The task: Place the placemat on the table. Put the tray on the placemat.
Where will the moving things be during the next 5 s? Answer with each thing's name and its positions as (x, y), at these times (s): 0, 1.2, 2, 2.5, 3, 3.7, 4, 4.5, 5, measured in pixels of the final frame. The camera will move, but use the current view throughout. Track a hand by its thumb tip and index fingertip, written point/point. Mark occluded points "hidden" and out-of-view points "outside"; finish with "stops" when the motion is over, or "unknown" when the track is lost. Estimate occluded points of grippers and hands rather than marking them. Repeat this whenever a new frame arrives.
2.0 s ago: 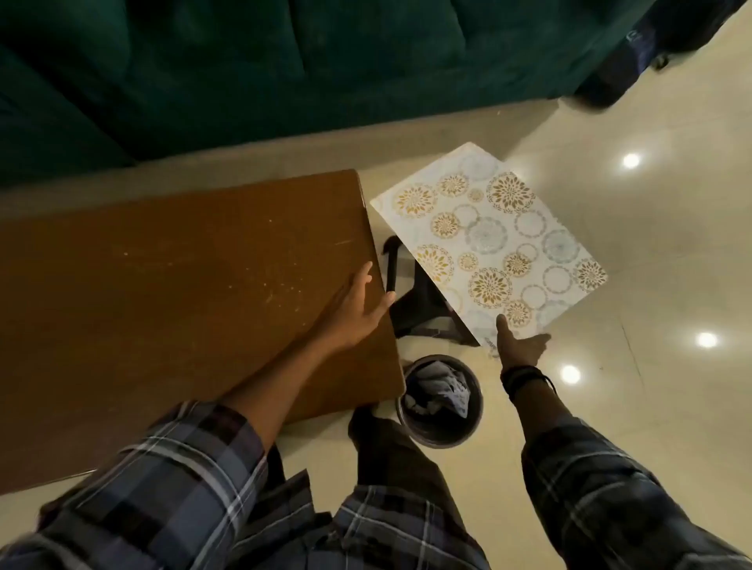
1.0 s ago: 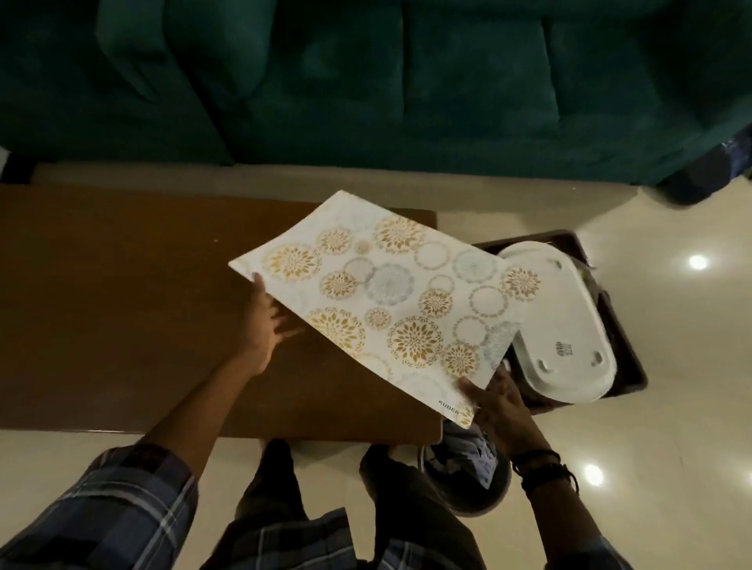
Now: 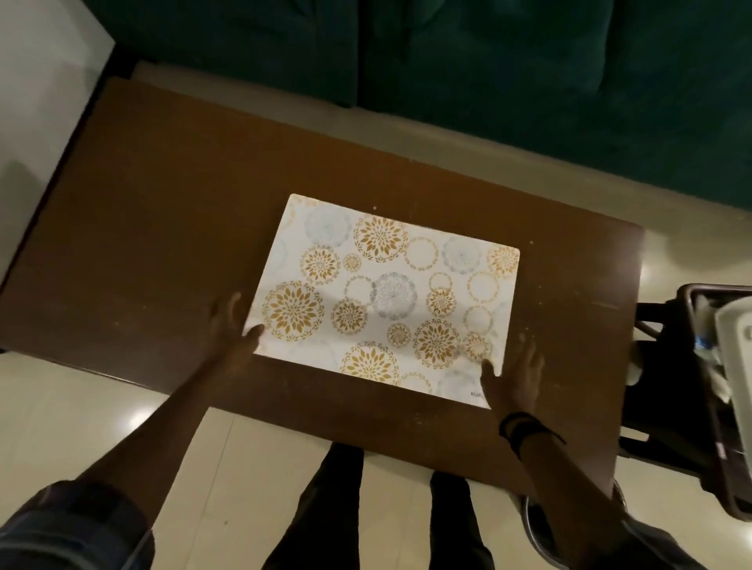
oval serving tray with leaf pattern: (740, 364) (740, 364) (740, 364) (734, 392) outside (554, 362) (496, 335) (430, 327) (377, 301)
left hand: (262, 330)/(239, 305) (382, 347)/(357, 308) (691, 398)/(664, 348) (707, 394)/(678, 352) (691, 375)/(660, 337) (545, 286)/(555, 318) (474, 285)/(492, 285) (353, 286)/(351, 278) (300, 277)/(287, 262)
right hand: (481, 364)/(514, 337) (461, 357)/(501, 325) outside outside outside outside (673, 386)/(653, 374) (566, 360)/(550, 357) (474, 316)/(471, 307)

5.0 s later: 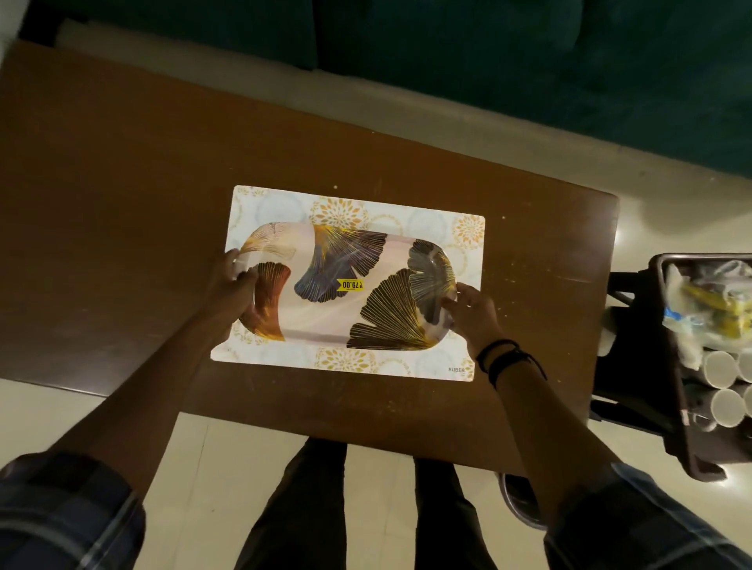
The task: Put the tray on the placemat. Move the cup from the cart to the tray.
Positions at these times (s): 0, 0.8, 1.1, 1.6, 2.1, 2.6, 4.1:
brown plastic tub: (709, 362) (709, 362) (709, 362) (709, 362) (709, 362) (708, 355) (559, 309)
small white cup: (727, 408) (727, 408) (727, 408) (727, 408) (727, 408) (711, 405) (529, 358)
small white cup: outside outside outside outside outside outside (572, 353)
small white cup: (720, 369) (720, 369) (720, 369) (720, 369) (720, 369) (701, 366) (526, 309)
small white cup: (746, 365) (746, 365) (746, 365) (746, 365) (746, 365) (750, 363) (574, 310)
clear zip bag with yellow packets: (719, 303) (719, 303) (719, 303) (719, 303) (719, 303) (714, 307) (576, 258)
steel napkin holder: outside outside outside outside outside outside (618, 365)
white paper napkins: (681, 323) (681, 323) (681, 323) (681, 323) (681, 323) (659, 313) (512, 253)
left hand: (252, 269)/(238, 252) (258, 276)/(238, 250) (310, 276)/(274, 244) (500, 313)/(482, 268) (675, 387)/(652, 344) (688, 371)/(665, 361) (501, 303)/(495, 295)
right hand: (442, 301)/(440, 290) (443, 298)/(443, 285) (454, 294)/(475, 276) (577, 335)/(614, 331) outside outside (656, 365)/(639, 365)

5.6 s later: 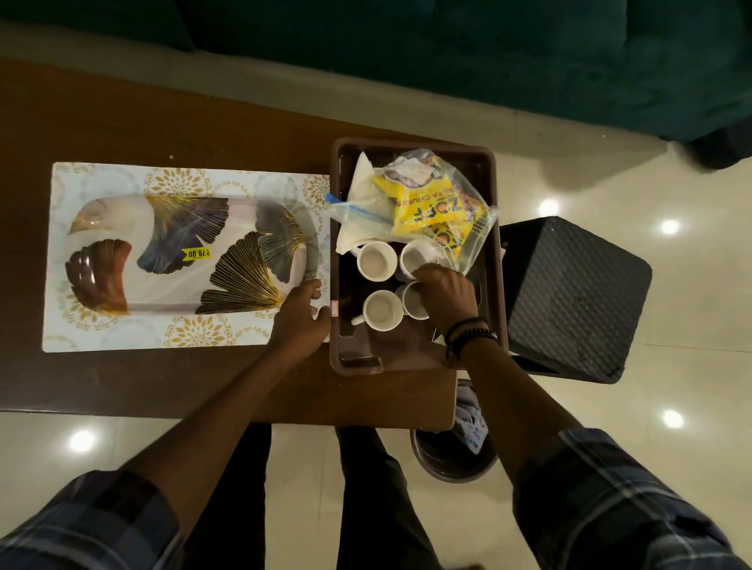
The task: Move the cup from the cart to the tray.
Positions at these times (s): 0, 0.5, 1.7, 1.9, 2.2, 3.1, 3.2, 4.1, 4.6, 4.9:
small white cup: (383, 310) (384, 310) (276, 293) (232, 282) (163, 270) (165, 282) (166, 284) (159, 282) stops
small white cup: (416, 301) (417, 301) (366, 291) (299, 263) (226, 265) (205, 278) stops
small white cup: (377, 261) (377, 261) (377, 261) (377, 261) (377, 261) (377, 261) (377, 261) (377, 268) (378, 271) (342, 255)
small white cup: (419, 259) (419, 259) (419, 259) (419, 259) (419, 259) (419, 259) (419, 259) (413, 261) (409, 270) (385, 267)
left hand: (329, 306)/(321, 281) (389, 338)/(376, 288) (283, 317)/(263, 268) (244, 306)/(216, 260) (183, 290)/(147, 254) (179, 307)/(158, 254) (178, 312)/(155, 251) (375, 290)/(387, 242) (364, 289)/(375, 252) (330, 278)/(337, 227)
right hand: (423, 286)/(420, 279) (410, 309)/(428, 284) (338, 295)/(365, 319) (269, 275)/(294, 288) (198, 281)/(223, 242) (187, 302)/(206, 250) (193, 304)/(213, 247) (397, 281)/(421, 250) (391, 286)/(419, 251) (355, 278)/(394, 249)

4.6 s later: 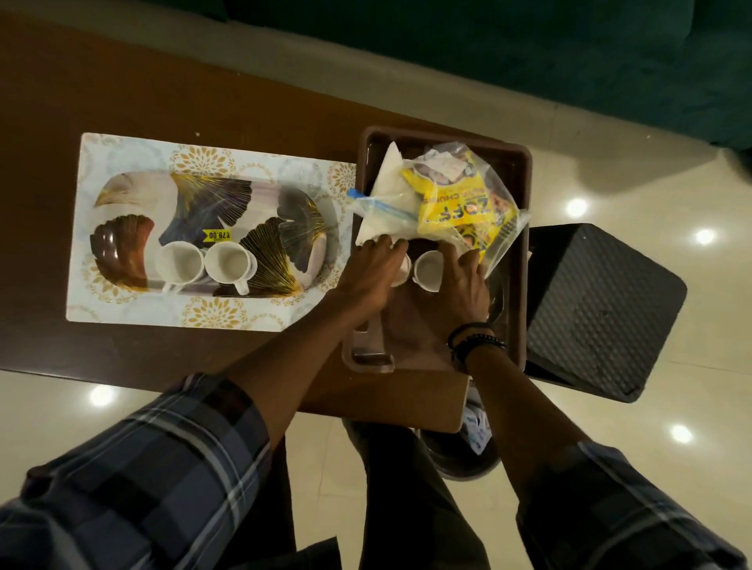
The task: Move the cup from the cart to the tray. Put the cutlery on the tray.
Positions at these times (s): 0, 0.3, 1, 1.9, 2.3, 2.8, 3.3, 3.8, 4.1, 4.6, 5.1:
small white cup: (398, 269) (363, 251) (185, 203) (183, 209) stops
small white cup: (431, 270) (407, 267) (241, 208) (228, 212) (231, 218) stops
clear zip bag with yellow packets: (456, 201) (456, 201) (456, 201) (456, 201) (456, 201) (456, 201) (456, 201) (446, 205) (456, 208) (450, 215) (450, 215)
steel napkin holder: (469, 312) (469, 312) (469, 312) (469, 312) (469, 312) (469, 312) (469, 312) (469, 312) (469, 312) (494, 303) (494, 300)
left hand: (383, 287)/(397, 250) (350, 274)/(362, 222) (190, 230)/(179, 181) (195, 227)/(171, 192) (191, 224)/(173, 190) (256, 219)/(242, 180) (375, 254)/(360, 207) (400, 261)/(388, 232) (386, 247)/(371, 217) (387, 264)/(373, 242) (376, 279)/(369, 266)
right hand: (411, 286)/(443, 252) (376, 276)/(418, 249) (241, 227)/(237, 186) (218, 235)/(226, 202) (235, 232)/(238, 190) (313, 223)/(351, 183) (458, 247)/(520, 234) (481, 252)/(509, 225) (500, 253)/(523, 233) (482, 300)/(522, 290) (490, 302)/(547, 295)

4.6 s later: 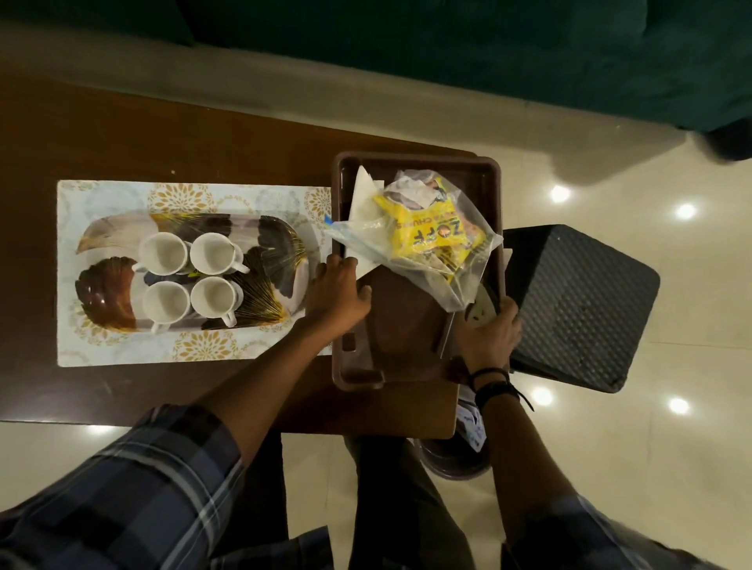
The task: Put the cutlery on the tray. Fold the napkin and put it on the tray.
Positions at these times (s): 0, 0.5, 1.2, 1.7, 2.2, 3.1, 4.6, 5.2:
steel napkin holder: (474, 315) (469, 318) (262, 278) (156, 270) (80, 250) (156, 227) (179, 228) (179, 228)
white paper napkins: (365, 221) (365, 221) (365, 221) (365, 221) (365, 221) (365, 221) (363, 223) (260, 272)
left hand: (367, 287)/(353, 266) (357, 304)/(349, 291) (245, 294)/(253, 296) (113, 270)/(124, 269) (53, 263)/(70, 268) (130, 269)/(130, 247) (269, 261)/(266, 229) (148, 303)/(168, 286)
right hand: (461, 312)/(499, 300) (466, 319)/(519, 309) (262, 273)/(278, 284) (125, 256)/(148, 261) (58, 234)/(80, 239) (171, 231)/(166, 208) (345, 248)/(357, 257) (231, 333)/(236, 285)

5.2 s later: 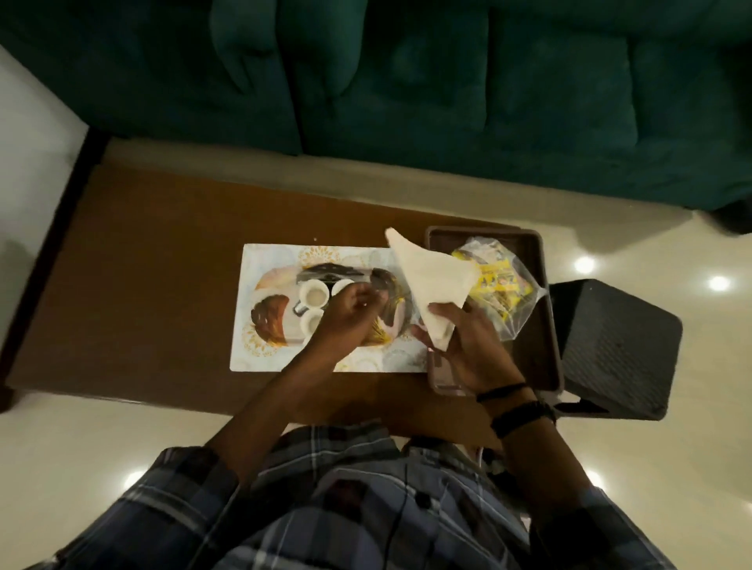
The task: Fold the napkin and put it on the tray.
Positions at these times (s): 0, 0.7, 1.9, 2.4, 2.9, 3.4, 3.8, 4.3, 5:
white paper napkins: (432, 282) (342, 287) (347, 261) (379, 266) (397, 250) (372, 259) (370, 257) (370, 249) (395, 246)
left hand: (386, 293)/(382, 289) (326, 265)/(327, 258) (352, 259)/(368, 246) (353, 266)/(334, 253) (348, 262)/(311, 213) (337, 231)/(354, 243) (349, 245)/(349, 247) (350, 242)/(351, 244) (348, 251)/(344, 221)
right hand: (431, 306)/(429, 285) (363, 293)/(366, 267) (377, 266)/(370, 257) (434, 231)/(406, 226) (428, 231)/(417, 222) (399, 256)/(392, 229) (400, 236)/(420, 214) (417, 239)/(437, 204) (477, 189)/(508, 169)

